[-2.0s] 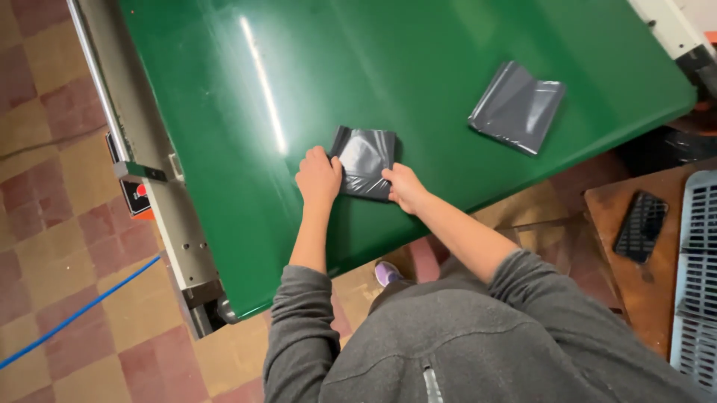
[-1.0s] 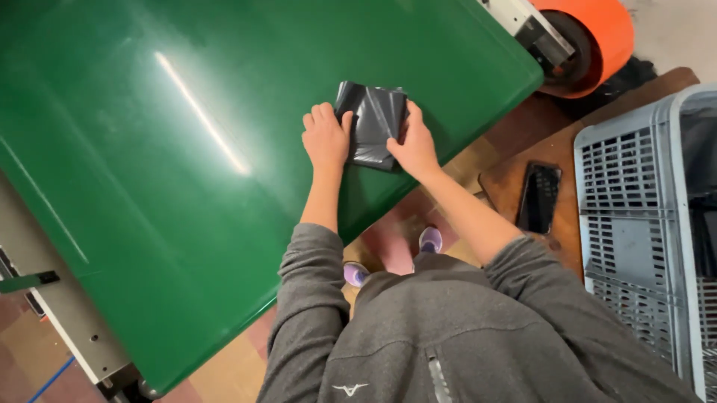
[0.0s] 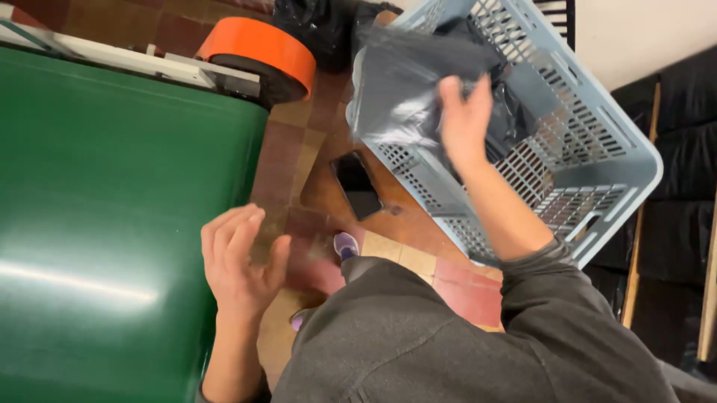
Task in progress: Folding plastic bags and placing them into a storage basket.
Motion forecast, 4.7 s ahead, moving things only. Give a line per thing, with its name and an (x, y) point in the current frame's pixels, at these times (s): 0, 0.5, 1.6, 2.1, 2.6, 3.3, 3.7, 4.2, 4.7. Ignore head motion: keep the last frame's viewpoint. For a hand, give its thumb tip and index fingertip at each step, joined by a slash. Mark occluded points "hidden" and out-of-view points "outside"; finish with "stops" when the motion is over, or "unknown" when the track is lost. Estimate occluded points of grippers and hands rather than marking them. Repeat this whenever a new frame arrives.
dark gray plastic bag: (412, 90) (424, 65) hidden hidden hidden hidden hidden hidden hidden
dark gray plastic bag: hidden hidden (140, 237) (129, 294) (153, 239) (169, 226) (191, 255) (198, 266) (211, 262)
left hand: (285, 229)/(259, 218) (297, 213)/(284, 198) (249, 287)/(226, 278) (243, 359)/(227, 358) (83, 273)/(82, 270) (137, 258)/(137, 249) (137, 320)/(159, 266) (208, 320)/(168, 331) (231, 294)/(235, 294)
right hand: (446, 79)/(455, 65) (454, 68)/(459, 73) (414, 24)/(403, 3) (274, 283)/(212, 270) (95, 184)/(86, 177) (136, 171)/(117, 163) (161, 213)/(150, 217) (240, 227)/(223, 235) (263, 294)/(238, 298)

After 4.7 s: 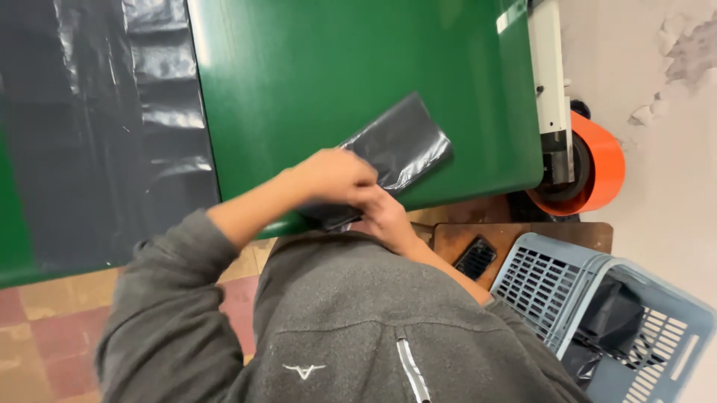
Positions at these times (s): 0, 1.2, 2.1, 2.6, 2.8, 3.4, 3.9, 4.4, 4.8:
dark gray plastic bag: (383, 154) (390, 136) (358, 157) stops
dark gray plastic bag: (110, 118) (110, 118) (100, 134) (159, 70) (170, 77) (152, 75) (128, 95) (179, 114) (196, 109)
left hand: (376, 196)/(359, 192) (326, 152)/(307, 126) (106, 290)/(102, 283) outside outside (42, 24)/(100, 30) (47, 136)/outside (125, 100)/(135, 114) (150, 76)/(134, 70)
right hand: (360, 218)/(352, 194) (342, 148)/(350, 111) (228, 236)/(217, 231) outside outside (175, 26)/(166, 5) (189, 128)/(177, 118) (157, 170)/(136, 157) (211, 128)/(204, 122)

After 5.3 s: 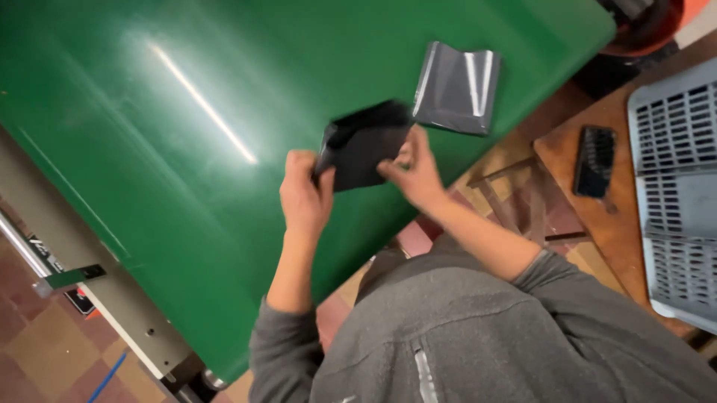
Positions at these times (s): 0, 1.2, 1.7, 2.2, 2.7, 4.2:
dark gray plastic bag: (457, 88) (580, 103) outside hidden hidden hidden
dark gray plastic bag: (364, 146) (548, 97) outside (661, 190) (704, 166) hidden
dark gray plastic bag: hidden hidden hidden hidden (435, 30) (394, 114)
left hand: (329, 165)/(317, 162) (524, 103)/(533, 85) (629, 174)/(644, 145) (499, 210)/(491, 188) (490, 190)/(488, 169) (317, 112)/(312, 107)
right hand: (383, 167)/(405, 129) (542, 110)/(593, 27) outside (686, 214)/(674, 215) (655, 176)/(690, 147) (414, 39)/(409, 27)

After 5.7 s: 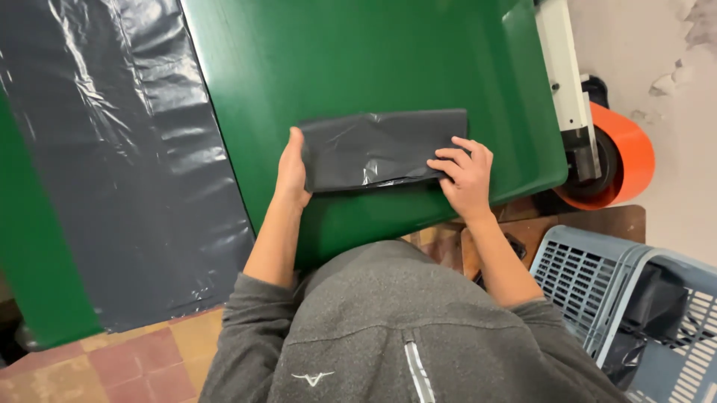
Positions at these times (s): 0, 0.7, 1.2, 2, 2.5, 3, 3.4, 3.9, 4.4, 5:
dark gray plastic bag: (383, 150) (389, 163) (412, 147) (405, 143) (351, 203) stops
dark gray plastic bag: (123, 151) (123, 151) (123, 151) (123, 151) (188, 184) (141, 204) (154, 173) (160, 165) (131, 180) (137, 191)
left hand: (293, 128)/(317, 128) (375, 225)/(372, 214) (381, 136)/(369, 137) (328, 167)/(323, 159) (203, 325)/(163, 302) (119, 355)/(121, 343) (22, 164)/(15, 156) (17, 108)/(8, 100) outside/(43, 142) (43, 243)/(34, 237)
right hand: (442, 172)/(432, 163) (376, 215)/(368, 200) (428, 173)/(419, 167) (366, 164)/(361, 130) (263, 312)/(237, 277) (247, 298)/(233, 292) (169, 146)/(171, 137) (146, 105)/(144, 82) (132, 184)/(119, 180) (162, 235)/(146, 228)

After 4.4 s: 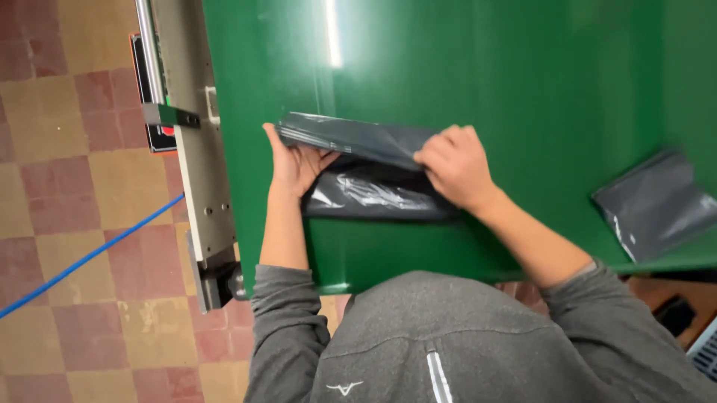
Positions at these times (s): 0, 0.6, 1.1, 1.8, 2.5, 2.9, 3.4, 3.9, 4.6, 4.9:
dark gray plastic bag: (655, 205) (655, 205) (655, 205) (655, 205) (699, 218) outside outside hidden hidden hidden
dark gray plastic bag: (370, 166) (382, 179) (414, 190) (453, 183) (686, 203) (678, 207) outside outside hidden hidden
dark gray plastic bag: hidden hidden hidden hidden hidden hidden hidden hidden (648, 176) (625, 206)
left hand: (266, 126)/(327, 124) (328, 220)/(327, 213) (395, 190)/(395, 202) (464, 176)/(459, 169) (693, 185)/(676, 172) (702, 194)/(698, 178) outside outside (589, 291)/(606, 270) (587, 335)/(595, 325)
right hand: (426, 165)/(421, 160) (435, 224)/(426, 214) (422, 248)/(400, 236) (471, 210)/(468, 202) outside outside outside outside outside (695, 339)/(704, 310)

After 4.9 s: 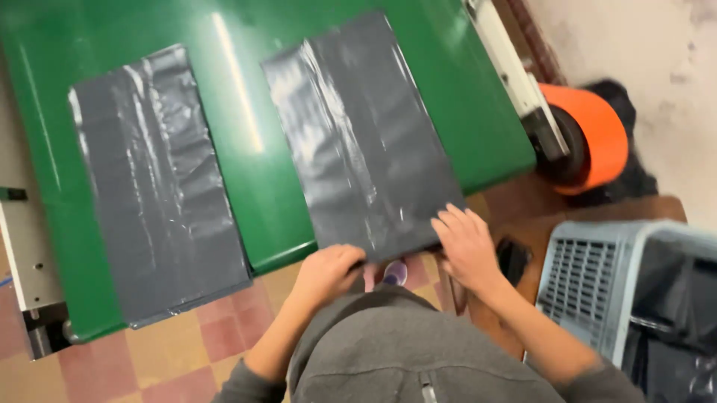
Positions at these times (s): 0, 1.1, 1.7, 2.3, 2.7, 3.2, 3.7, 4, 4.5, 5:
dark gray plastic bag: (361, 140) (304, 87) (325, 142) (340, 145) (364, 158) (401, 148) (388, 161) (342, 178) (215, 321) (215, 321)
dark gray plastic bag: (159, 185) (159, 185) (159, 185) (159, 185) (159, 185) (159, 185) (159, 185) (159, 185) (148, 231) (164, 236)
left hand: (356, 268)/(358, 256) (341, 127)/(327, 106) (278, 169)/(290, 166) (332, 209)/(336, 198) (361, 232)/(360, 226) (382, 152)/(372, 156) (380, 158)/(370, 155) (317, 203)/(298, 184) (180, 327)/(165, 311) (131, 378)/(128, 369)
right hand: (439, 251)/(433, 221) (371, 77)/(371, 61) (418, 167)/(412, 162) (415, 176)/(408, 168) (375, 225)/(364, 212) (429, 190)/(425, 179) (374, 177)/(372, 151) (350, 184)/(348, 148) (250, 326)/(210, 303) (268, 306)/(256, 303)

